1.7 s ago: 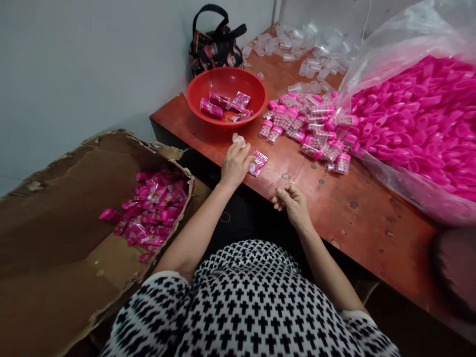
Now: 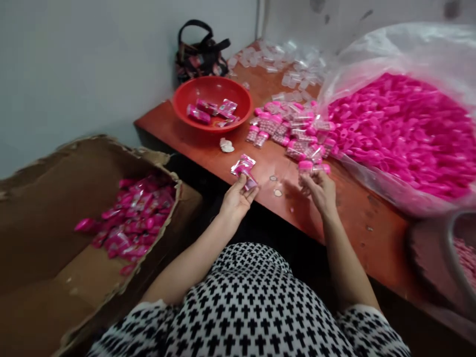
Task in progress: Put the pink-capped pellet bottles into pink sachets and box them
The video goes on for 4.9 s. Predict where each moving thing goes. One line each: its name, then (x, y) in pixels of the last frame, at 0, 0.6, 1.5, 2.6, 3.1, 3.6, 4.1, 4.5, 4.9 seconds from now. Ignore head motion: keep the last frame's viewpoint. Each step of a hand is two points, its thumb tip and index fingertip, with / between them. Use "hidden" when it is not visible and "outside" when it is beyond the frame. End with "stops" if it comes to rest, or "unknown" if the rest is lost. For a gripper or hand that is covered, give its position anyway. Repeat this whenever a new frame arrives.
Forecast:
pink sachet: (248, 180) (253, 183) (254, 174) (267, 188) (252, 181) (251, 180) (255, 176) stops
pink-capped pellet bottle: (291, 181) (259, 198) (261, 195) (272, 177) (282, 185) (275, 194) (262, 196) (265, 194) (262, 188)
left hand: (246, 175)/(246, 178) (243, 175)/(246, 181) (257, 184)/(257, 189) (263, 191)/(263, 193) (251, 182)/(250, 184) (245, 179)/(247, 181) (252, 178)/(251, 184) (261, 184)/(261, 189) (263, 186)/(263, 192)

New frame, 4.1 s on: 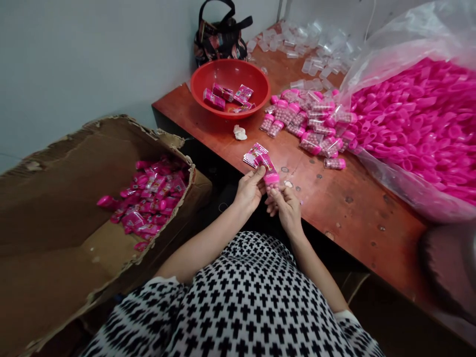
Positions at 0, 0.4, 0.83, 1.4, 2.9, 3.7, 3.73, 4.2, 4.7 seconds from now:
pink sachet: (266, 167) (270, 164) (268, 166) (267, 169) (107, 241) stops
pink-capped pellet bottle: (272, 186) (275, 184) (272, 178) (268, 175) (107, 241) stops
pink sachet: hidden hidden hidden hidden hidden (275, 181) (276, 181) (255, 171) (257, 172)
pink-capped pellet bottle: (335, 163) (335, 163) (335, 163) (335, 163) (335, 163) (343, 161) (341, 160) (341, 172) (271, 193)
left hand: (267, 165)/(265, 172) (276, 171)/(274, 177) (278, 174)/(276, 180) (277, 177)/(273, 184) (255, 158)/(258, 152) (279, 182)/(274, 184) (279, 182)/(273, 184) (257, 167)/(255, 172) (257, 168)/(260, 174)
right hand: (274, 188)/(273, 190) (275, 188)/(275, 188) (274, 186)/(274, 187) (274, 187)/(272, 189) (271, 180)/(271, 185) (314, 156)/(320, 161) (322, 154)/(330, 161) (338, 175)/(344, 170) (274, 190)/(278, 182)

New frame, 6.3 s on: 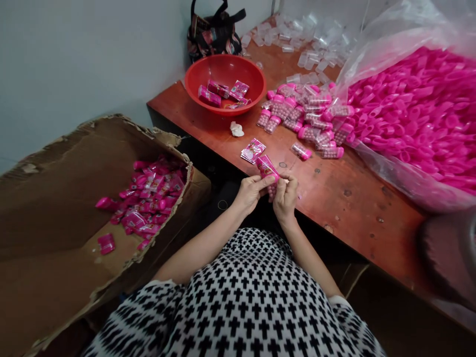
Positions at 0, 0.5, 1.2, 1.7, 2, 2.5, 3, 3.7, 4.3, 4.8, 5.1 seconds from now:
pink sachet: (267, 169) (270, 173) (170, 152) hidden hidden hidden hidden hidden hidden hidden hidden
pink-capped pellet bottle: (273, 184) (275, 181) (171, 152) hidden hidden hidden hidden hidden hidden hidden hidden
pink sachet: hidden hidden hidden hidden (257, 149) (261, 174) (254, 169) (259, 167) (256, 165) (257, 167) (262, 164)
pink-capped pellet bottle: (301, 151) (301, 151) (301, 151) (301, 151) (301, 151) (301, 151) (292, 163) (275, 185) (270, 183) stops
left hand: (275, 177)/(272, 183) (279, 181)/(274, 188) (179, 162)/(204, 154) (254, 152)/(255, 148) (255, 154)/(256, 149) (262, 173)/(261, 176) (253, 167)/(251, 170) (257, 163)/(259, 167) (259, 164)/(258, 170) (258, 162)/(258, 169) (266, 166)/(263, 173)
right hand: (280, 179)/(279, 177) (286, 177)/(283, 182) (270, 179)/(271, 183) (273, 168)/(274, 176) (265, 152)/(270, 150) (267, 163)/(268, 158) unknown

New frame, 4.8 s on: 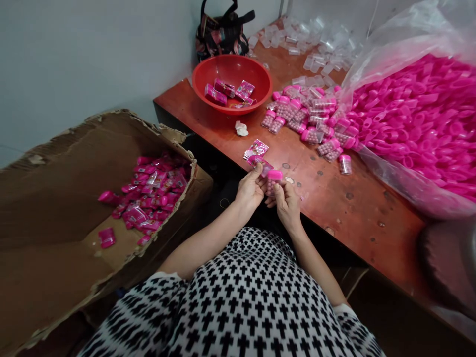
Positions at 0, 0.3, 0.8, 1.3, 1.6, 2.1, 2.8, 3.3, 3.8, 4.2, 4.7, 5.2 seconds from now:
pink sachet: (261, 167) (266, 164) (271, 163) (265, 169) (152, 159) hidden hidden hidden hidden hidden hidden hidden
pink-capped pellet bottle: (274, 182) (273, 183) (273, 181) (267, 172) (153, 158) hidden hidden hidden hidden hidden hidden hidden
stack of pink sachets: (256, 150) (256, 150) (256, 150) (256, 150) (256, 150) (256, 150) (256, 150) (256, 150) (260, 156) (247, 158) (257, 149) (254, 151)
pink sachet: hidden hidden hidden hidden hidden hidden hidden hidden (261, 156) (246, 159) (240, 154) (252, 163)
left hand: (262, 162)/(262, 169) (270, 166)/(267, 173) (277, 176)/(271, 185) (272, 180)/(269, 185) (193, 149)/(210, 141) (255, 150)/(259, 149) (247, 127)/(246, 125) (256, 150)/(259, 148) (261, 156)/(261, 155) (246, 157)/(245, 161) (238, 151)/(238, 158) (250, 160)/(249, 161)
right hand: (276, 185)/(272, 185) (274, 185)/(270, 185) (276, 183)/(272, 185) (274, 183)/(279, 180) (278, 175)/(278, 176) (277, 165)/(276, 170) (274, 167)/(274, 173) (273, 164)/(273, 168) (267, 155)/(274, 147) (251, 154)/(255, 149) (259, 147)/(261, 142) (339, 155)/(342, 157)

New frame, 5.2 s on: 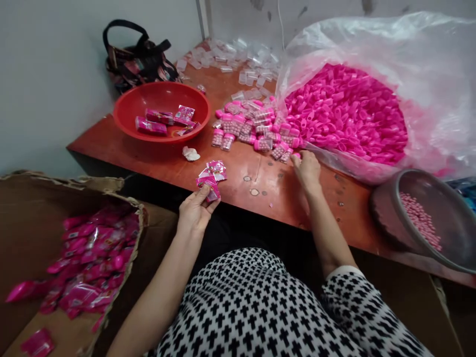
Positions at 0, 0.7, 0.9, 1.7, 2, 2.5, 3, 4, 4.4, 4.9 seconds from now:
pink sachet: (210, 189) (223, 189) (224, 189) (228, 185) (228, 183) (227, 185) (220, 195) hidden hidden hidden
pink-capped pellet bottle: (297, 158) (250, 203) (241, 208) (237, 203) (236, 201) (231, 200) (223, 206) hidden hidden hidden
pink sachet: hidden hidden hidden hidden hidden hidden hidden hidden (220, 177) (226, 190)
left hand: (207, 187)/(206, 190) (222, 186)/(221, 189) (221, 186)/(223, 190) (236, 193)/(236, 197) (238, 192)/(236, 197) (237, 195)/(236, 201) (225, 198)/(228, 203) (217, 174)/(219, 169) (224, 184)/(219, 175) (229, 187)/(226, 192)
right hand: (290, 157)/(294, 157) (252, 209)/(253, 206) (241, 214)/(243, 209) (237, 209)/(239, 206) (237, 208)/(238, 205) (236, 206)/(238, 208) (237, 209)/(238, 202) (233, 186)/(236, 189) (226, 174)/(230, 166) (272, 147)/(286, 148)

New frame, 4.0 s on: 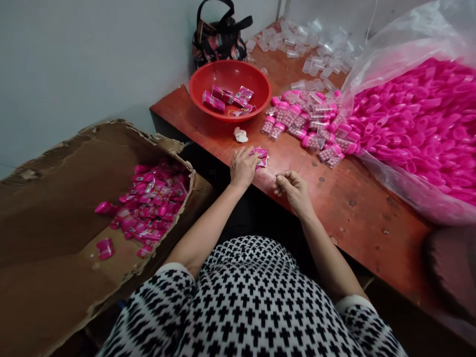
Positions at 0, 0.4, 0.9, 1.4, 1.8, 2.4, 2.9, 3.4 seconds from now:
pink sachet: hidden (267, 163) (268, 178) (261, 176) (262, 176) (271, 165) (270, 169) (267, 172)
pink-capped pellet bottle: (332, 156) (332, 156) (335, 151) (338, 161) (274, 190) (274, 186) (275, 187) (271, 185)
left hand: (261, 160)/(264, 155) (270, 171)/(266, 161) (272, 175)/(267, 179) (257, 165)/(256, 169) (258, 165)/(260, 171) (273, 174)/(270, 173) (277, 179)/(273, 184) (275, 181)/(271, 187)
right hand: (278, 176)/(279, 179) (274, 162)/(279, 155) (324, 147)/(339, 152) (335, 165)/(338, 167) (276, 194)/(273, 192) (274, 192)/(273, 189) (275, 191)/(274, 189) (272, 193)/(272, 193)

